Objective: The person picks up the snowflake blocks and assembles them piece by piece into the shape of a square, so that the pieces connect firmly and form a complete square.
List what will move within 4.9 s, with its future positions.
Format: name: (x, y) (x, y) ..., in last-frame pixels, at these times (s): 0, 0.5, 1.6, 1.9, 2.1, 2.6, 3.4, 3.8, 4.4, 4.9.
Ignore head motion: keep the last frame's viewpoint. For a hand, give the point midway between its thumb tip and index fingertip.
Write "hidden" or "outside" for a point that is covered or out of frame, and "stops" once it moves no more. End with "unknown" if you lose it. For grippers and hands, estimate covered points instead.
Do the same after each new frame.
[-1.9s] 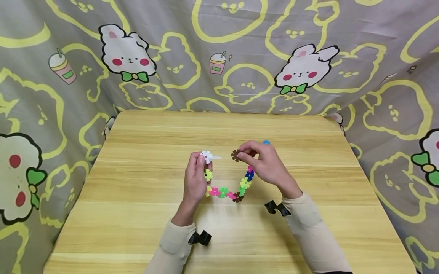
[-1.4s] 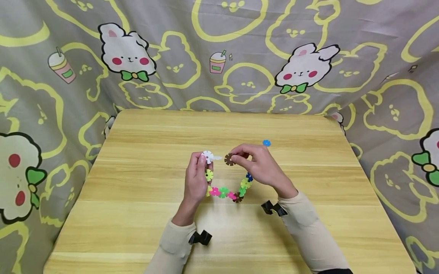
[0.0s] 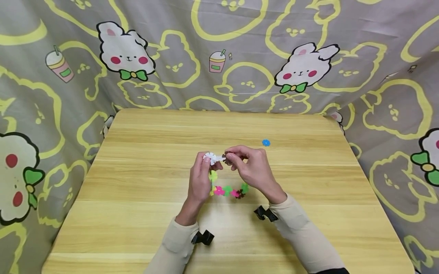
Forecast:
brown snowflake block: (228, 158) (226, 158) (215, 153) (214, 154) (214, 155) (214, 156) (215, 157) stops
light blue snowflake block: (266, 142) (266, 142) (266, 142) (266, 142) (266, 142) (268, 143) (263, 145) (253, 140) (239, 152) (230, 157)
left hand: (212, 158) (222, 158) (211, 153) (211, 154) (210, 154) (211, 156) stops
right hand: (226, 155) (226, 154) (268, 131) (270, 137) (270, 140) (268, 142) (263, 144) (251, 141) (239, 151) (229, 159)

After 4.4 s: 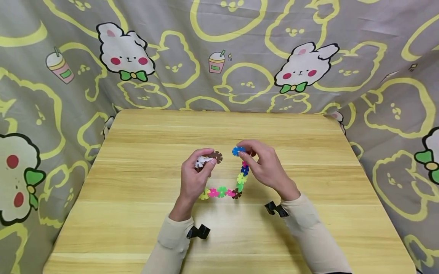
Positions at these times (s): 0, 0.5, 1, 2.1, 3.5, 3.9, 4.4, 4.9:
light blue snowflake block: (238, 151) (230, 157) (226, 158) (227, 161) (225, 160) (223, 159) stops
right hand: (238, 151) (229, 159) (228, 160) (230, 164) (232, 161) (251, 150) (252, 155) (248, 159)

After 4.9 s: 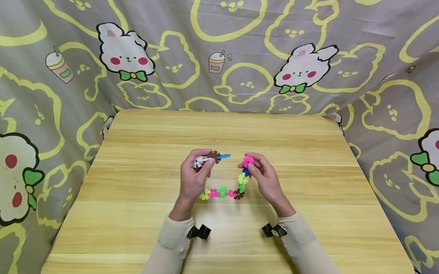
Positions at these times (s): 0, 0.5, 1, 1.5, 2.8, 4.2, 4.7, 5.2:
multicolored snowflake block frame: (224, 180) (226, 179) (226, 178) (226, 179) (227, 180) (232, 170) (231, 171) (230, 175)
brown snowflake block: (215, 157) (216, 157) (220, 160) (222, 161) (224, 162) (232, 153) (230, 155) (229, 160)
light blue snowflake block: (224, 156) (226, 157) (230, 160) (232, 161) (234, 163) (239, 153) (238, 155) (236, 161)
left hand: (212, 156) (213, 157) (218, 159) (220, 161) (223, 162) (218, 155) (217, 157) (218, 162)

